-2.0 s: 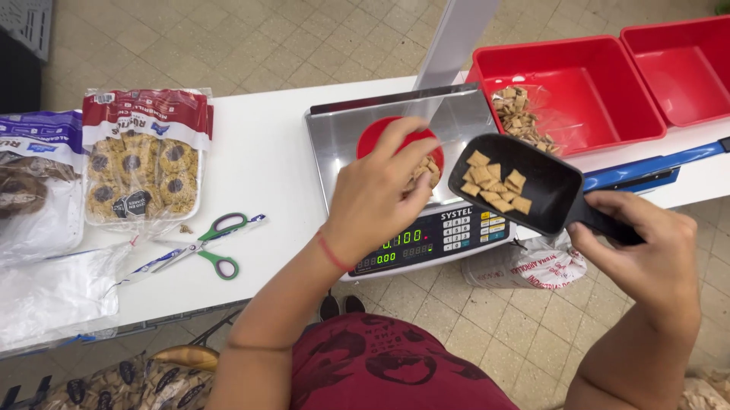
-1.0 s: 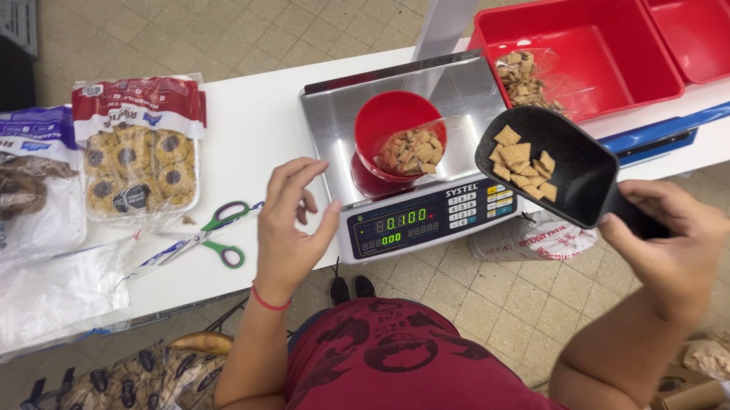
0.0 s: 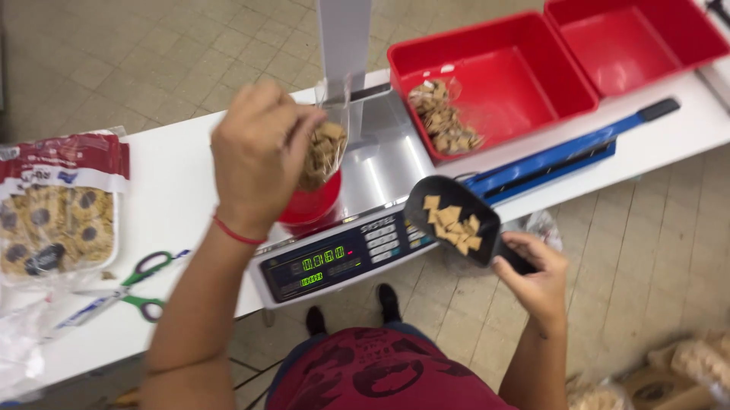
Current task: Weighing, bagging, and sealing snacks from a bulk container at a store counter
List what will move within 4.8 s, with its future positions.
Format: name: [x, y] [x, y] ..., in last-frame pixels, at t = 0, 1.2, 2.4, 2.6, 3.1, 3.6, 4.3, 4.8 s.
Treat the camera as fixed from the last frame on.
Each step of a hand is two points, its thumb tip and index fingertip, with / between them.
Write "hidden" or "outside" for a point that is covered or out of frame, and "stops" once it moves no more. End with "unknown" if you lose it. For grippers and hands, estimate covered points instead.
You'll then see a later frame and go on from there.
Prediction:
black plastic scoop: [462, 224] [461, 254] [130, 331] [112, 321] [100, 327] stops
small clear snack bag: [323, 148] [448, 82] hidden hidden hidden hidden hidden hidden
small clear snack bag: hidden hidden hidden hidden hidden [23, 357] outside outside
left hand: [326, 112]/[312, 122] [470, 49]/[461, 27] outside outside [19, 362]/outside [11, 367]/[3, 371] outside outside
right hand: [492, 256]/[503, 236] [497, 258]/[494, 245] [168, 338]/[168, 317] [150, 325]/[152, 306] [140, 331]/[138, 301] [126, 336]/[117, 307] [72, 408]/[89, 408] [185, 364]/[195, 355]

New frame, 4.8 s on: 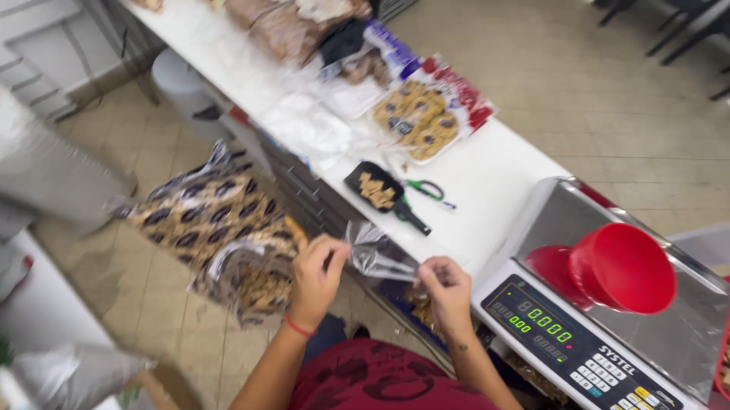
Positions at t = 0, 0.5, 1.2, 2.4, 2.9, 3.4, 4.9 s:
black plastic scoop: [381, 191] [381, 191] [381, 191] [381, 191] [381, 191] [381, 191] [368, 245]
small clear snack bag: [376, 253] [400, 291] [341, 305] [307, 359] [302, 355] [335, 380] [303, 254]
left hand: [349, 246]/[349, 253] [394, 288]/[396, 286] [308, 312]/[306, 311] [317, 331]/[327, 311] [339, 340]/[353, 323] [350, 350]/[364, 328] [298, 276]/[299, 284]
right hand: [417, 268]/[420, 269] [396, 297]/[386, 287] [344, 314]/[343, 312] [312, 377]/[300, 369] unknown

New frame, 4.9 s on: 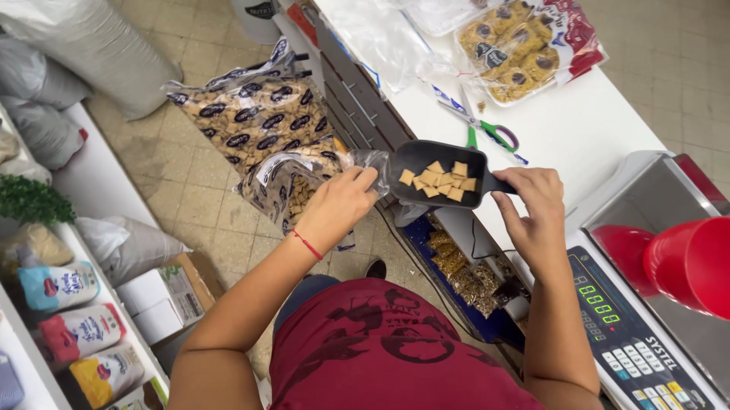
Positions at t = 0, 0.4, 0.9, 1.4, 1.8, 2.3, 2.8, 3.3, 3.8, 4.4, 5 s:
black plastic scoop: [445, 177] [418, 171] [474, 179] [430, 249] [405, 245] [378, 240] [347, 231] [340, 226] [350, 222] [335, 216] [320, 209]
small clear snack bag: [371, 173] [364, 165] [407, 157] outside outside hidden hidden hidden hidden hidden hidden
left hand: [361, 194]/[362, 202] [367, 195]/[365, 200] [398, 176]/[400, 176] outside outside [344, 207]/[343, 200] [302, 209]/[312, 196] [323, 190]/[329, 187] [323, 210]/[333, 203] [329, 197]/[344, 188] [298, 153]/[322, 141]
right hand: [492, 190]/[494, 175] [463, 177]/[461, 161] [517, 209]/[519, 192] [459, 270]/[461, 258] [481, 278]/[486, 269] [412, 260]/[407, 247] [364, 250]/[369, 239] [350, 250]/[356, 243] [347, 235]/[349, 227] [333, 235]/[334, 226] [313, 212]/[321, 201]

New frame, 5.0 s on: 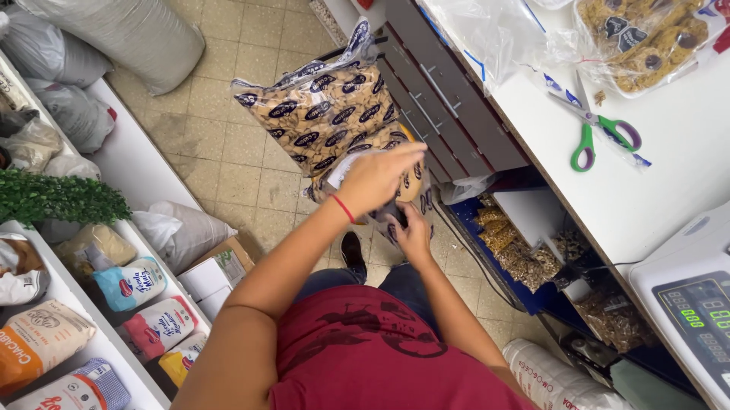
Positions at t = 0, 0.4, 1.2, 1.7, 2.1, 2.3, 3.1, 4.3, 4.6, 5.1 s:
black plastic scoop: [394, 212] [400, 191] [444, 232] [615, 340] outside outside outside outside outside outside
large printed bulk bag of snacks: [331, 125] [328, 123] [342, 115] stops
left hand: [396, 174]/[423, 160] [349, 201]/[389, 165] [388, 213]/[419, 177] [627, 272]/[684, 256] outside outside outside outside outside outside
right hand: [388, 216]/[395, 204] [409, 214]/[417, 201] [468, 262]/[477, 249] [640, 385]/[665, 375] outside outside outside outside outside outside

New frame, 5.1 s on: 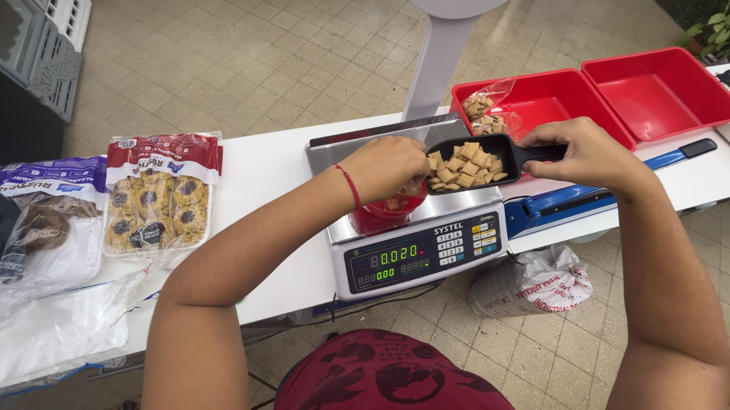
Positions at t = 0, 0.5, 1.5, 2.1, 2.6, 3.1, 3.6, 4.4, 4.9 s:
black plastic scoop: [481, 163] [476, 139] [461, 302] [284, 409] outside outside outside outside [386, 324]
small clear snack bag: [401, 196] [404, 185] [402, 179] stops
left hand: [390, 193]/[397, 186] [416, 170]/[422, 172] [347, 238]/[358, 234] outside outside outside outside outside [300, 333]/[303, 313]
right hand: [529, 170]/[517, 151] [530, 136]/[519, 121] [505, 292]/[490, 276] [320, 387]/[304, 380] outside outside outside [304, 402]/[294, 387] [430, 332]/[423, 312]

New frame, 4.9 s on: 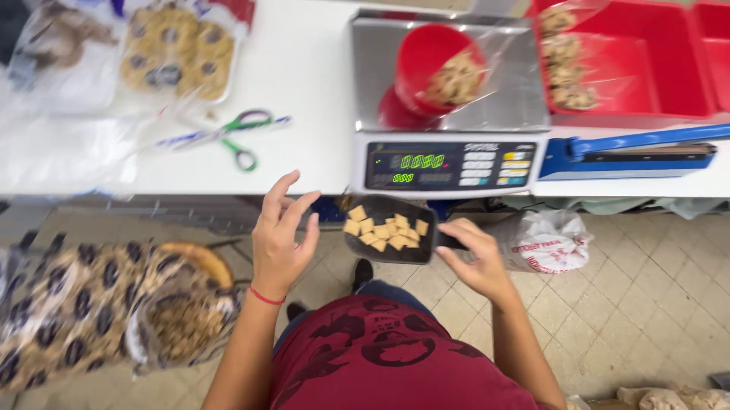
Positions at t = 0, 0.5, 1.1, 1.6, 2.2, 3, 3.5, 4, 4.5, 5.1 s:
black plastic scoop: [395, 230] [574, 163] [597, 96] [585, 61] [564, 38] [598, 97] [590, 129] [568, 137] [551, 160] [352, 255]
small clear snack bag: [459, 77] [471, 66] [470, 74] [470, 76] [470, 75] [474, 73] [487, 71] [478, 47] [449, 80] [449, 80]
left hand: [311, 213]/[318, 194] [504, 58]/[496, 57] [460, 61]/[474, 62] [453, 61]/[463, 59] [457, 64]/[462, 58] [486, 71]/[463, 59] [501, 104]/[486, 77] [491, 68]/[475, 70] [471, 107]/[467, 85] [288, 262]/[282, 253]
right hand: [437, 247]/[436, 227] [622, 198]/[632, 174] [646, 134]/[657, 108] [648, 92]/[655, 63] [643, 44]/[639, 12] [653, 132]/[661, 107] [627, 168]/[638, 149] [599, 173]/[609, 155] [582, 195]/[587, 174] [388, 255]/[378, 244]

